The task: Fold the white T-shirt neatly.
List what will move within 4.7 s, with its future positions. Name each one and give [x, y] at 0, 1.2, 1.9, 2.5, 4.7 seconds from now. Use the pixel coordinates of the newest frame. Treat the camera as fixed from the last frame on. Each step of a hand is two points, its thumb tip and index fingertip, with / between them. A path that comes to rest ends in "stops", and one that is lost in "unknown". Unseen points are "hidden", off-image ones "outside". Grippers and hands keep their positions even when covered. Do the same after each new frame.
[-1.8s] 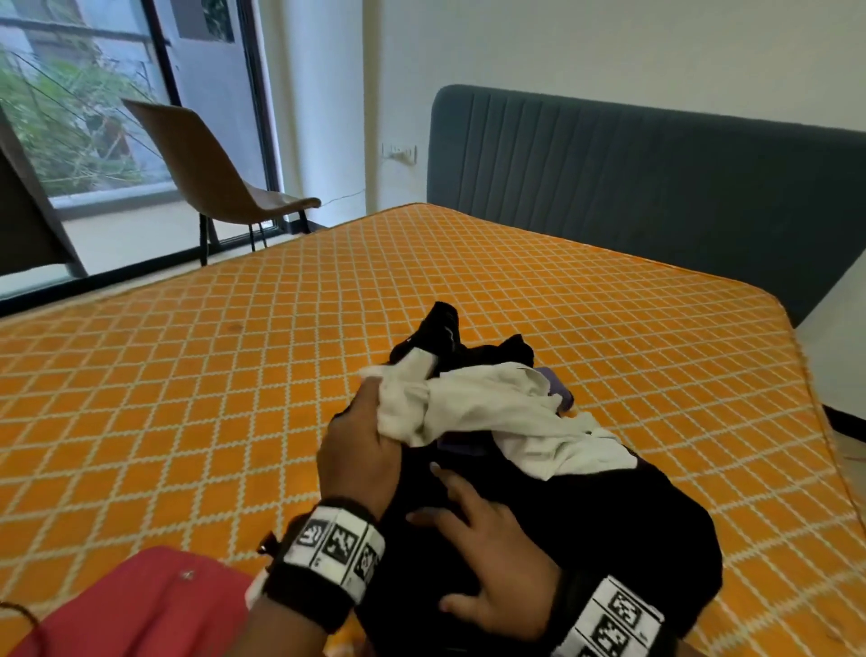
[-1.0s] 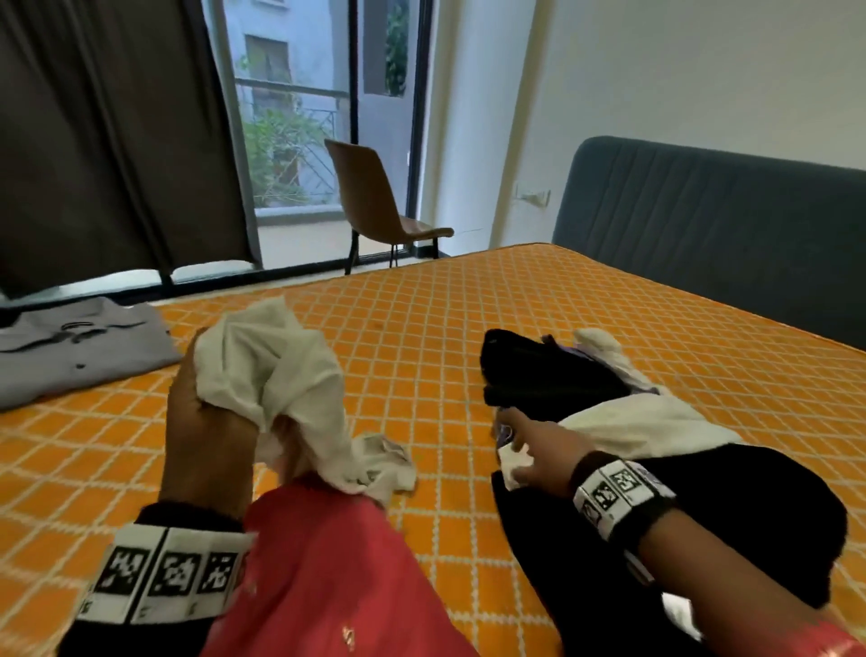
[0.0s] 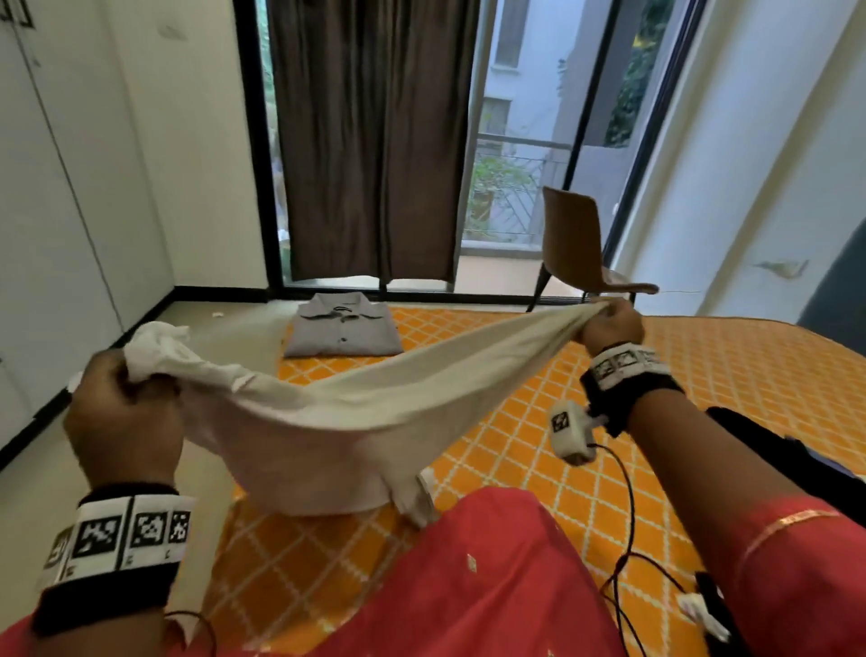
white T-shirt: [355, 427] [404, 464] [378, 463] [377, 255] [391, 444]
left hand: [158, 363]/[146, 364] [398, 501]/[404, 480] [271, 477]/[276, 473] [202, 208]/[209, 199] [229, 322]/[249, 338]
right hand: [586, 308]/[586, 304] [409, 434]/[397, 422] [446, 462]/[443, 445] [574, 253]/[575, 207] [591, 391]/[585, 395]

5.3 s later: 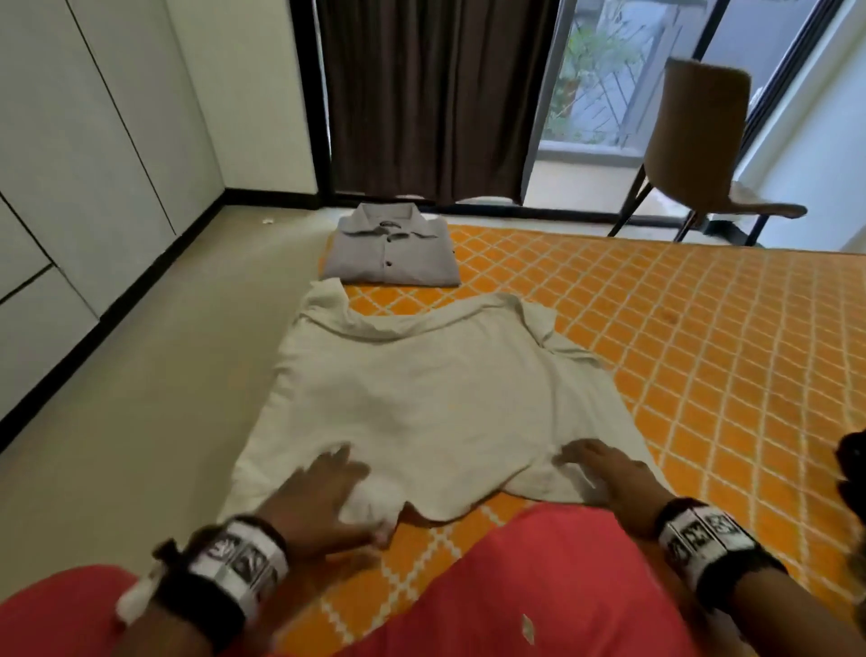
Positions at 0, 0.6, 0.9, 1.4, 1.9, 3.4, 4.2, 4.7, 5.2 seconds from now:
white T-shirt: [440, 404] [437, 385] [436, 393] [453, 385] [453, 456] [486, 370] [471, 352] [480, 350] [478, 348]
left hand: [391, 535]/[370, 457] [266, 481]/[269, 454] [239, 442]/[257, 451] [288, 403]/[288, 399] [271, 540]/[288, 483] [262, 416]/[279, 401] [281, 361]/[289, 359] [325, 407]/[320, 388] [342, 419]/[331, 403]
right hand: [570, 498]/[548, 467] [582, 458]/[590, 440] [704, 445]/[675, 425] [718, 460]/[692, 451] [716, 516]/[730, 537] [749, 522]/[730, 504] [698, 410]/[715, 427] [688, 461]/[715, 432] [686, 436]/[709, 423]

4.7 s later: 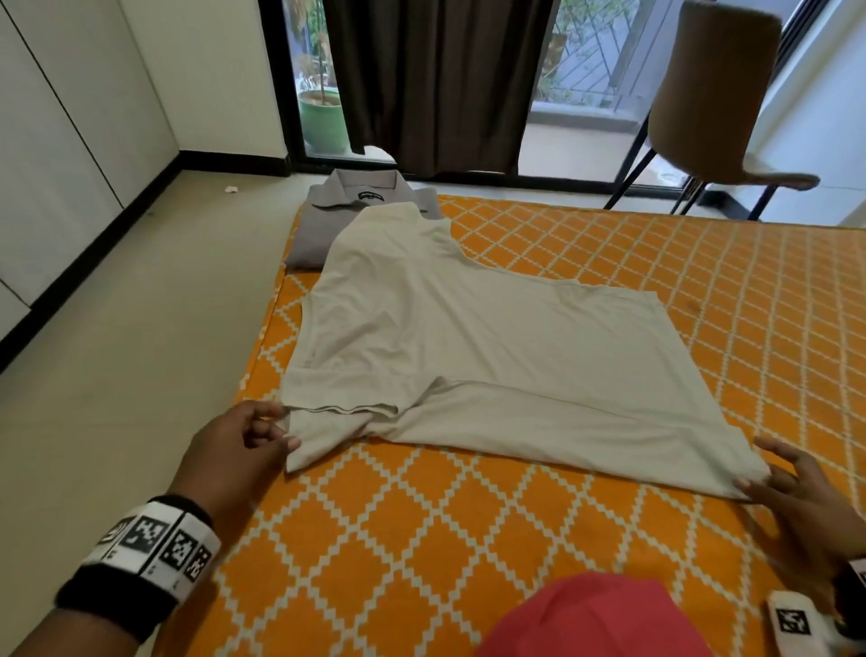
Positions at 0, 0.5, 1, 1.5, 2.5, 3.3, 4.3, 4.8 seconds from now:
white T-shirt: [487, 359] [484, 356] [481, 358] [483, 379] [478, 383] [456, 385] [460, 388] [463, 369]
left hand: [295, 437]/[287, 414] [317, 452]/[302, 431] [268, 384]/[273, 382] [273, 440]/[253, 450] [282, 481]/[291, 444] [258, 497]/[268, 482] [256, 476]/[290, 470] [248, 444]/[266, 436]
right hand: [736, 490]/[760, 451] [735, 461]/[752, 439] [748, 481]/[727, 457] [749, 466]/[749, 443] [690, 492]/[711, 443] [353, 377]/[347, 370] [343, 424]/[301, 385] [410, 417]/[383, 413]

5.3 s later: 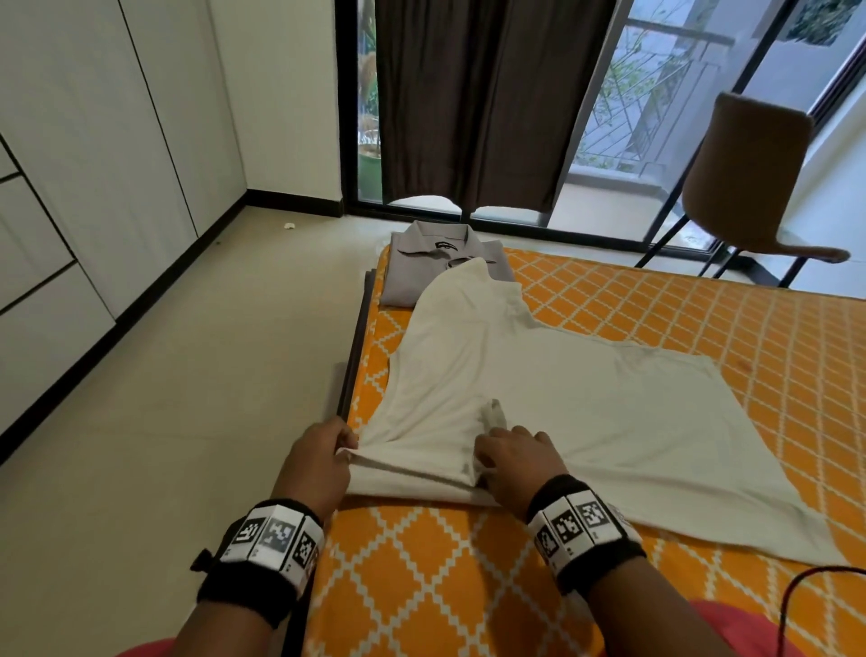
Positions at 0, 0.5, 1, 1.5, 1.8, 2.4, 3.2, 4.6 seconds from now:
left hand: [338, 452]/[353, 449] [349, 440]/[352, 443] [346, 435]/[354, 439] [327, 448]/[340, 431] [459, 465]/[438, 427] [393, 451]/[368, 432] [362, 434]/[370, 434] [385, 501]/[440, 427]
right hand: [489, 465]/[480, 454] [474, 442]/[467, 415] [516, 417]/[518, 398] [361, 542]/[395, 451] [381, 540]/[382, 462] [438, 479]/[490, 433] [482, 434]/[487, 414] [788, 589]/[711, 497]

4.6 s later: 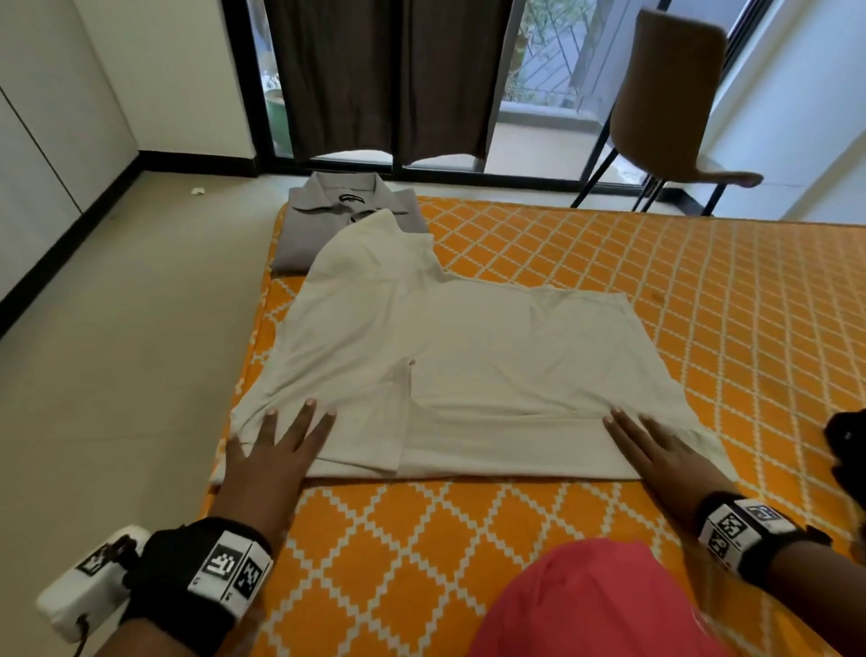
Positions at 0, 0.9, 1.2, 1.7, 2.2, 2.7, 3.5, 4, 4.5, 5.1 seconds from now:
white T-shirt: [474, 368] [472, 386] [469, 385] [467, 386] [455, 389] [459, 384] [469, 391] [472, 390] [473, 392] [483, 387]
left hand: [277, 488]/[329, 402] [434, 512]/[388, 418] [426, 516]/[369, 423] [424, 520]/[364, 419] [402, 506]/[351, 457] [400, 528]/[371, 443] [437, 506]/[416, 465] [416, 455]/[418, 415] [419, 533]/[385, 434] [349, 514]/[345, 433]
right hand: [684, 507]/[618, 431] [511, 519]/[487, 461] [567, 508]/[549, 446] [685, 468]/[693, 417] [560, 438]/[556, 364] [371, 503]/[351, 427] [508, 505]/[487, 445] [510, 505]/[485, 448] [581, 507]/[565, 434] [674, 499]/[652, 434]

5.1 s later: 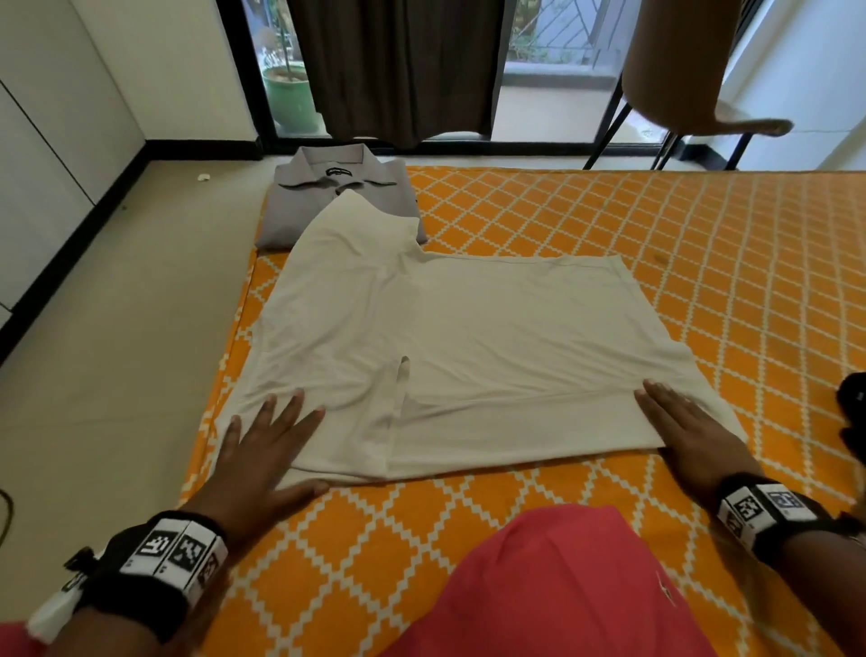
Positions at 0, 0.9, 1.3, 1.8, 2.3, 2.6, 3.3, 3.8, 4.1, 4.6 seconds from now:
white T-shirt: [460, 355] [468, 389] [461, 392] [413, 364] [394, 354] [381, 412] [450, 419] [460, 406] [455, 416] [449, 425]
left hand: [323, 480]/[321, 403] [240, 531]/[334, 477] [301, 421]/[309, 390] [289, 406]/[289, 377] [270, 373]/[269, 351] [241, 340]/[249, 311] [315, 420]/[297, 372] [289, 397]/[284, 366] [275, 438]/[275, 392] [291, 436]/[289, 422]
right hand: [667, 465]/[645, 400] [747, 465]/[718, 401] [612, 342]/[600, 304] [372, 247]/[374, 216] [334, 223]/[338, 218] [335, 365]/[335, 358] [592, 293]/[563, 268] [654, 273]/[646, 265] [701, 310]/[700, 300] [712, 399]/[694, 391]

